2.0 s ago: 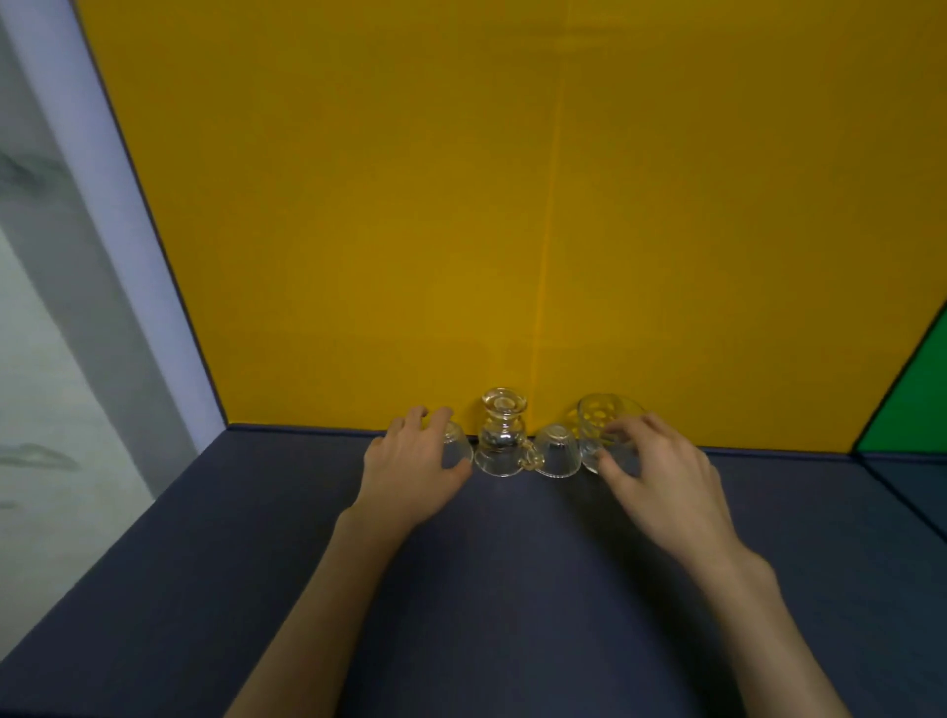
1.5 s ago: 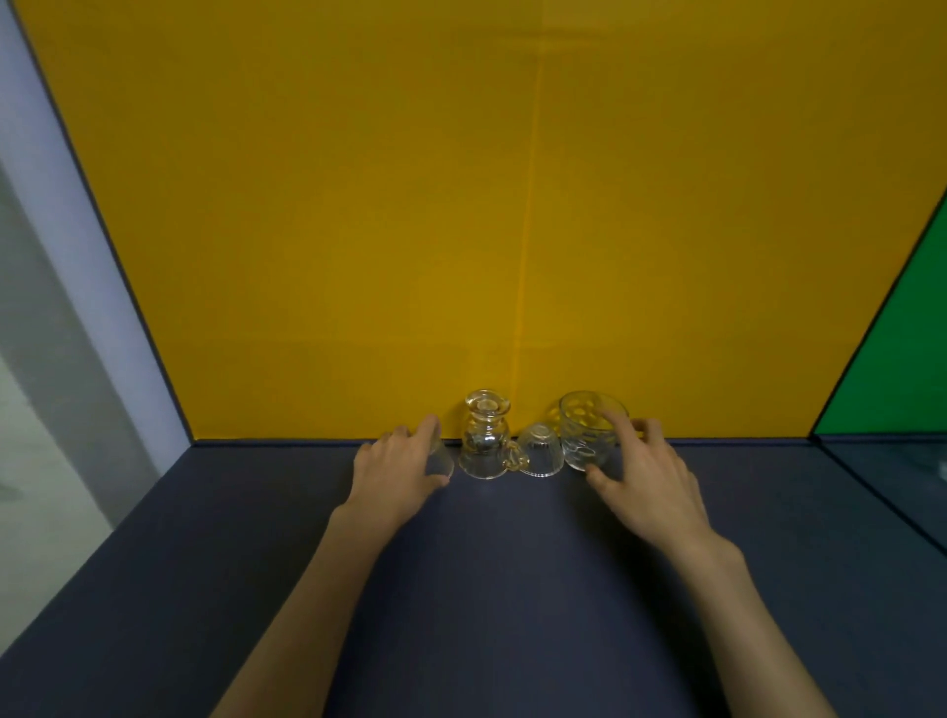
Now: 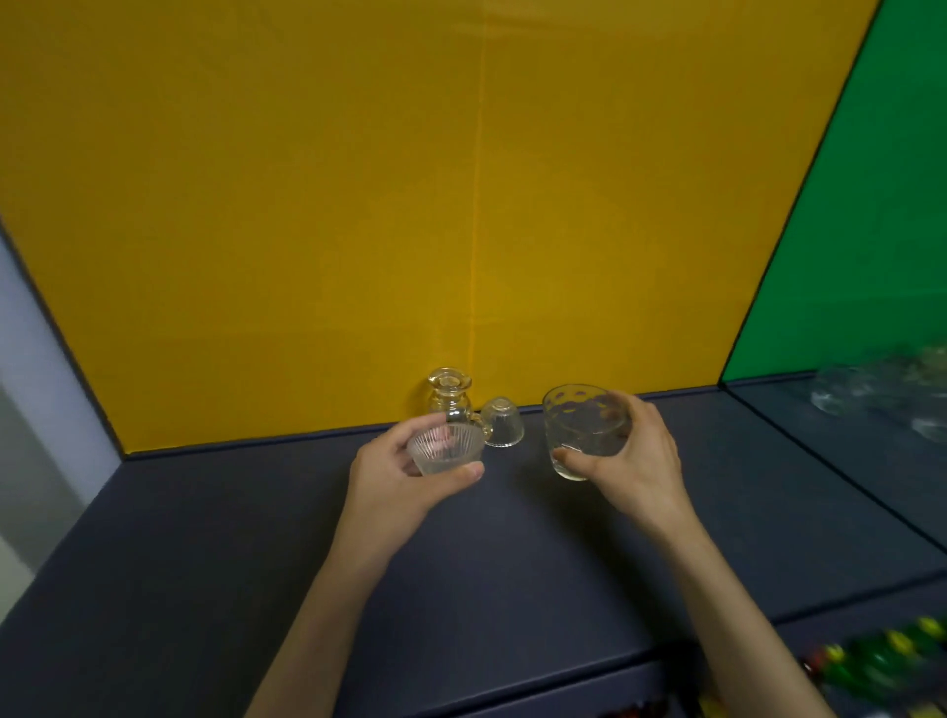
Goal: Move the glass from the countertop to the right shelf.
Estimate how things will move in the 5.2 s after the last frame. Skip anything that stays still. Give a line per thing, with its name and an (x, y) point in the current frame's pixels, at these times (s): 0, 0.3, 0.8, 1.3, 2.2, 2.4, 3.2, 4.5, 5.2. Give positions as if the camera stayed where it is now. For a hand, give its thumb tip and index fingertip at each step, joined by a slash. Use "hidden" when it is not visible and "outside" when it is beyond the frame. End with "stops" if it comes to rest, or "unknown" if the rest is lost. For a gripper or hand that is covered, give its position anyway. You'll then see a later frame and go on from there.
small ribbed glass bowl: (445, 447) (555, 470) (875, 569) outside outside outside outside outside outside
clear glass tumbler: (583, 429) (697, 472) outside outside outside outside hidden hidden hidden
clear glass tumbler: hidden (944, 405) (944, 405) (944, 405) (944, 405) (944, 405) outside hidden hidden
left hand: (477, 478)/(448, 420) (586, 517)/(552, 423) (913, 646)/(867, 531) outside outside outside/(943, 426) outside outside outside
right hand: (556, 454)/(600, 393) (658, 491)/(722, 435) outside outside outside outside outside outside outside

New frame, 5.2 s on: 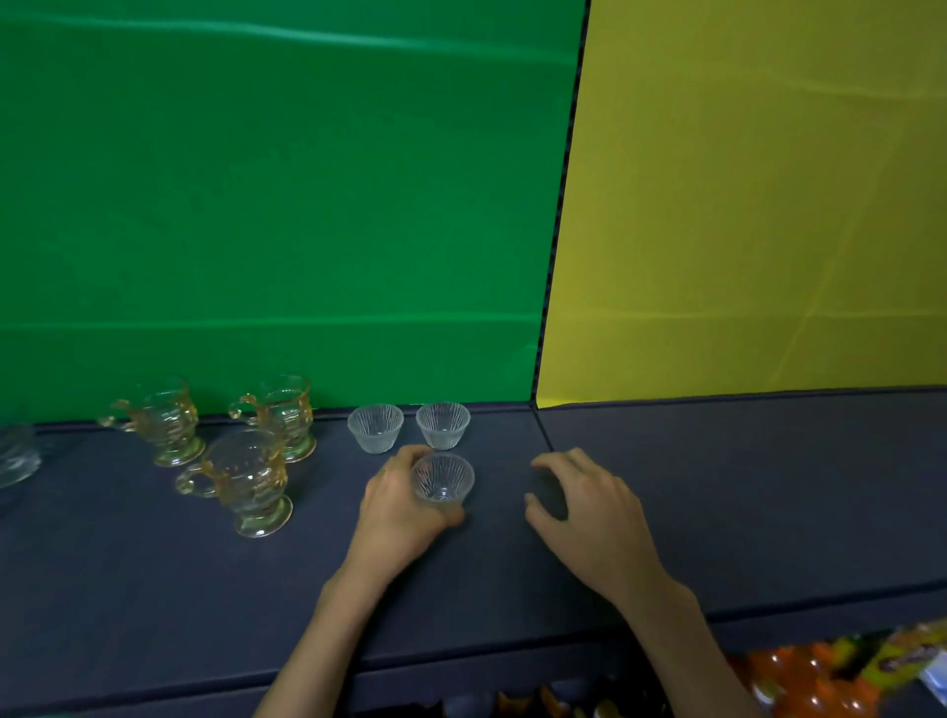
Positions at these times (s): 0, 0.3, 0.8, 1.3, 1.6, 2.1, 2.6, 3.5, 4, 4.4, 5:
left hand: (469, 515)/(435, 457) (457, 507)/(429, 451) (158, 625)/(130, 561) outside unknown
right hand: (526, 491)/(532, 460) (496, 494)/(495, 462) (237, 585)/(239, 528) outside outside outside outside outside outside outside outside

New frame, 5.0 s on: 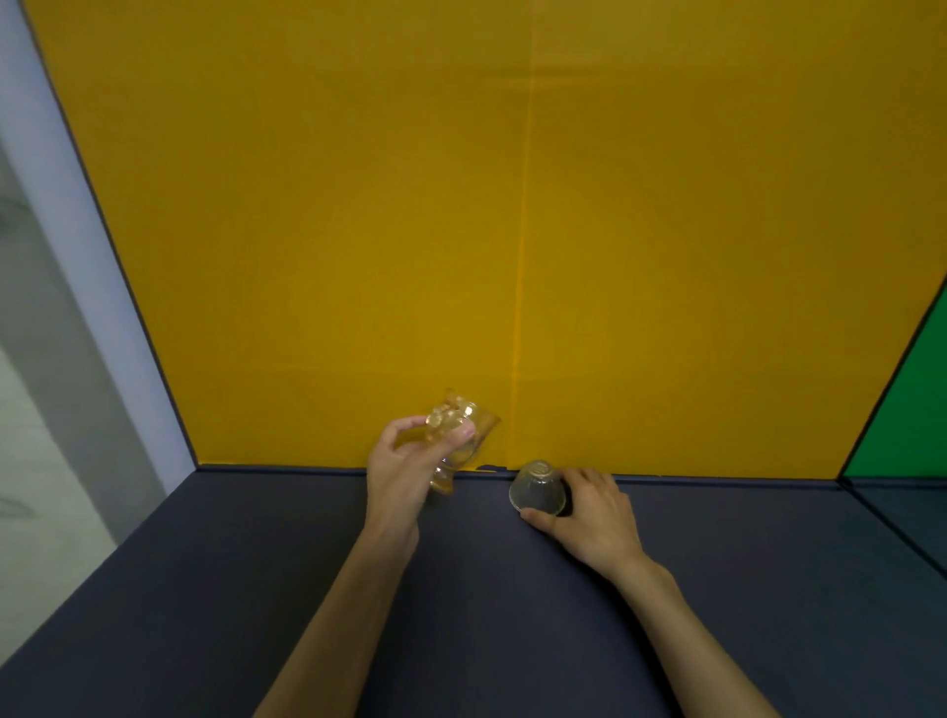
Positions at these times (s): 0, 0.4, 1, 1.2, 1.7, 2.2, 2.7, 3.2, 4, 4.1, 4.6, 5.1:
small ribbed glass bowl: (537, 490) (540, 494) (553, 487) (590, 497) outside outside hidden outside outside outside outside outside
amber footed glass mug: (457, 437) (448, 432) (455, 452) (489, 470) (801, 580) outside outside outside outside outside outside outside
left hand: (478, 428)/(437, 415) (457, 416)/(454, 415) (460, 432)/(457, 432) (498, 455)/(494, 445) (857, 595)/(825, 551) outside outside outside outside outside outside outside
right hand: (520, 506)/(548, 475) (525, 513)/(551, 475) (525, 517)/(562, 477) (560, 529)/(597, 487) (922, 708)/outside unknown

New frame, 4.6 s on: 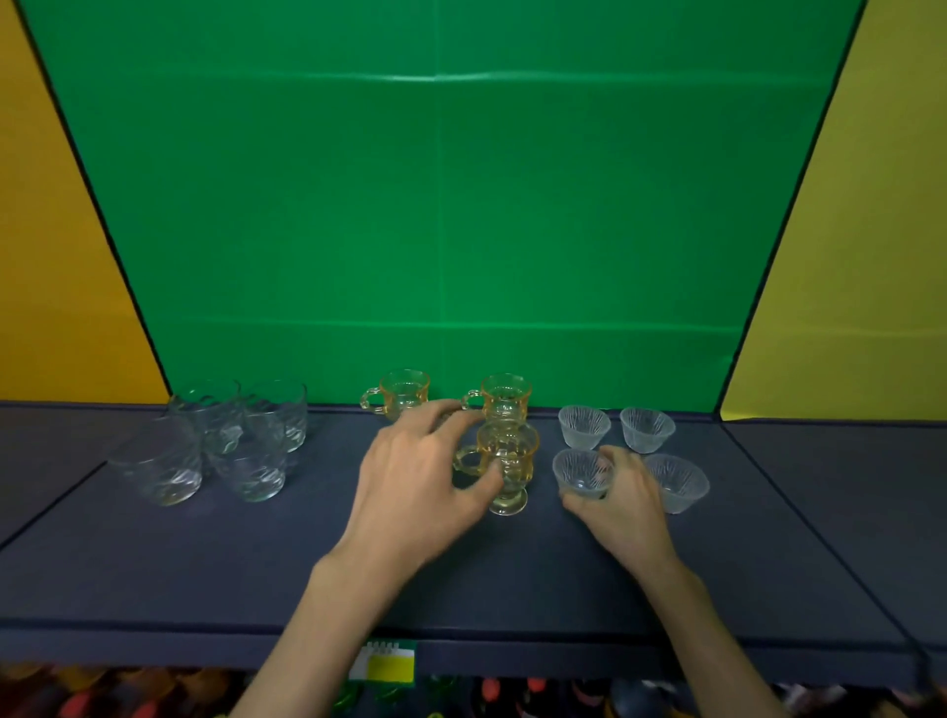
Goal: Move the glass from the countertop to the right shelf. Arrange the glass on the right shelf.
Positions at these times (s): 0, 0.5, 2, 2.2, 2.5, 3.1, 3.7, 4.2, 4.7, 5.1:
small ribbed glass bowl: (678, 483) (678, 483) (678, 483) (678, 483) (675, 486) (745, 542) (757, 545) (719, 533) stops
small ribbed glass bowl: (583, 474) (599, 480) (599, 480) (599, 480) (600, 484) (648, 533) (661, 538) (669, 537) (677, 537) (677, 537)
small ribbed glass bowl: (583, 426) (583, 426) (600, 437) (602, 460) (603, 471) (650, 519) (662, 523) (670, 522) stops
small ribbed glass bowl: (647, 429) (647, 429) (675, 446) (670, 466) (677, 473) (747, 527) (758, 530) (720, 517) stops
left hand: (496, 461)/(478, 416) (603, 438)/(589, 396) (636, 440)/(592, 409) (634, 469)/(595, 432) (645, 498)/(598, 441) (699, 558)/(644, 491) (730, 565)/(654, 490) (637, 513)/(590, 477) (455, 437)/(423, 399) (454, 462)/(421, 405)
right hand: (562, 492)/(599, 450) (617, 451)/(631, 424) (659, 464)/(673, 421) (655, 487)/(668, 442) (658, 504)/(677, 455) (726, 564)/(740, 507) (738, 564)/(754, 488) (683, 493)/(679, 442) (520, 427)/(537, 392) (470, 469)/(513, 433)

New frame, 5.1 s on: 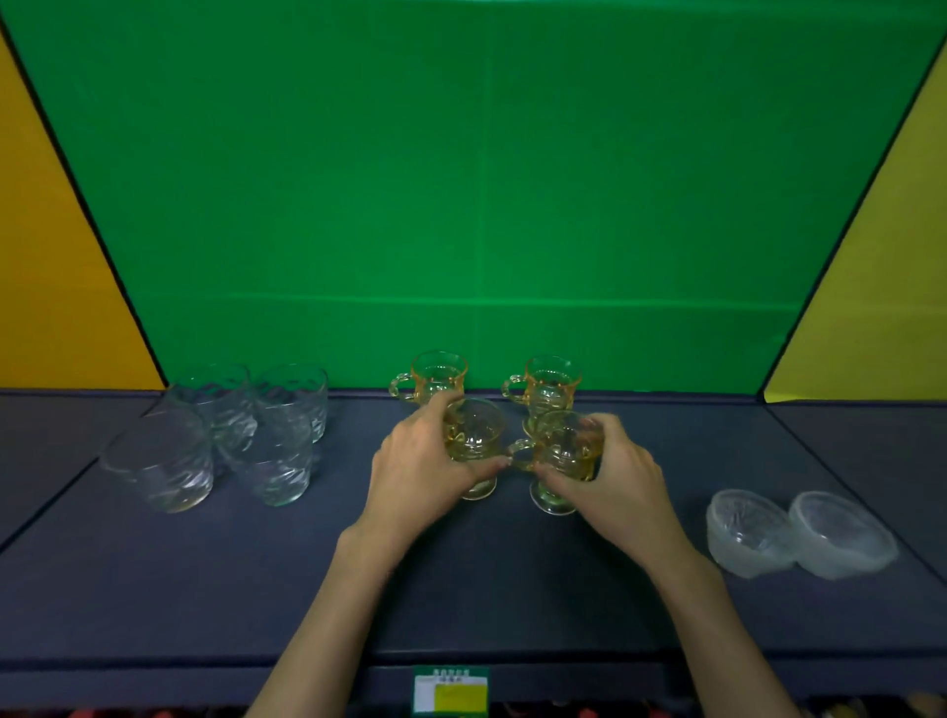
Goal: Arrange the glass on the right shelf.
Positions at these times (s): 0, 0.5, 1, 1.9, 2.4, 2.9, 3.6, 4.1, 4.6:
amber footed glass mug: (473, 446) (458, 493) (449, 505) stops
amber footed glass mug: (564, 459) (552, 488) (549, 501) stops
amber footed glass mug: (440, 380) (440, 380) (440, 380) (440, 380) (445, 392) (453, 407) (457, 421) (453, 428) (453, 428)
amber footed glass mug: (550, 386) (550, 386) (550, 386) (550, 386) (548, 394) (538, 403) (534, 420) (539, 428) (539, 428)
left hand: (512, 461)/(467, 395) (486, 511)/(441, 450) (477, 524)/(431, 456) (472, 413)/(440, 365) (466, 384)/(443, 344) (479, 401)/(449, 351) (486, 420)/(455, 373) (491, 401)/(455, 360) (356, 424)/(328, 388)
right hand: (531, 469)/(573, 427) (522, 497)/(565, 457) (516, 512)/(564, 467) (553, 412)/(571, 386) (539, 393)/(560, 340) (517, 399)/(547, 354) (506, 420)/(542, 378) (508, 411)/(538, 366) (421, 429)/(432, 374)

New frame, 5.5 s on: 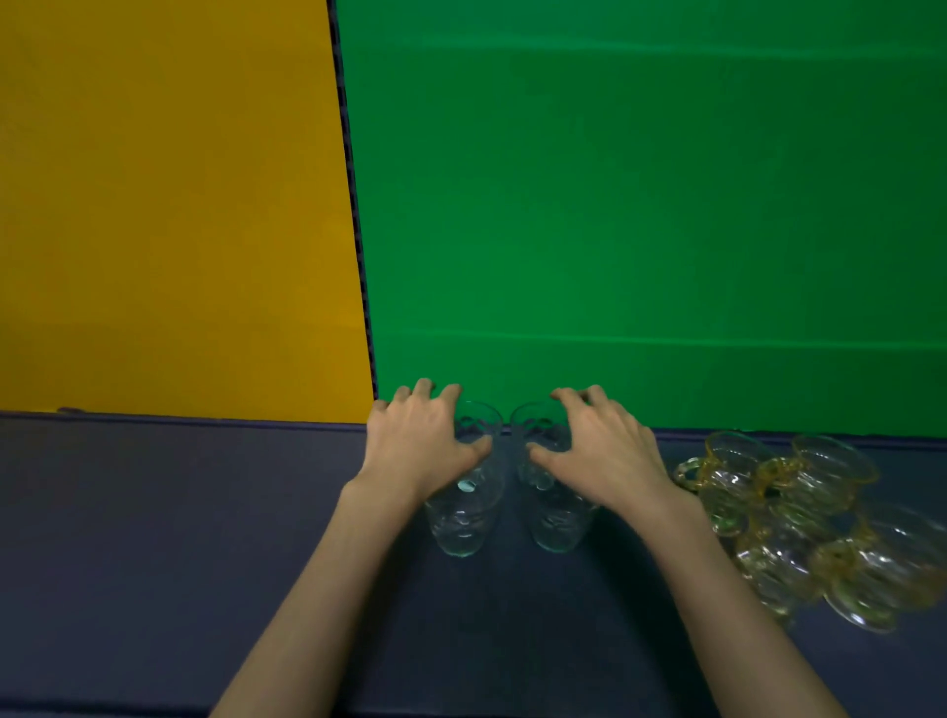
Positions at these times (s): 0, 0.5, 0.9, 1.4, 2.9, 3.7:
clear glass tumbler: (462, 515) (462, 515) (462, 515) (462, 515) (473, 555) (484, 576)
clear glass tumbler: (561, 514) (561, 514) (561, 514) (561, 514) (575, 567) (586, 570)
clear glass tumbler: (473, 437) (477, 429) (471, 389) (476, 438) (476, 523) (482, 539)
clear glass tumbler: (542, 437) (533, 430) (538, 389) (565, 441) (576, 527) (581, 526)
left hand: (492, 435)/(453, 386) (503, 439)/(470, 389) (503, 392)/(464, 336) (516, 437)/(469, 373) (509, 608)/(455, 531) (520, 649)/(460, 582)
right hand: (525, 444)/(557, 391) (506, 439)/(545, 397) (508, 398)/(552, 339) (533, 449)/(571, 380) (548, 612)/(586, 550) (573, 649)/(601, 569)

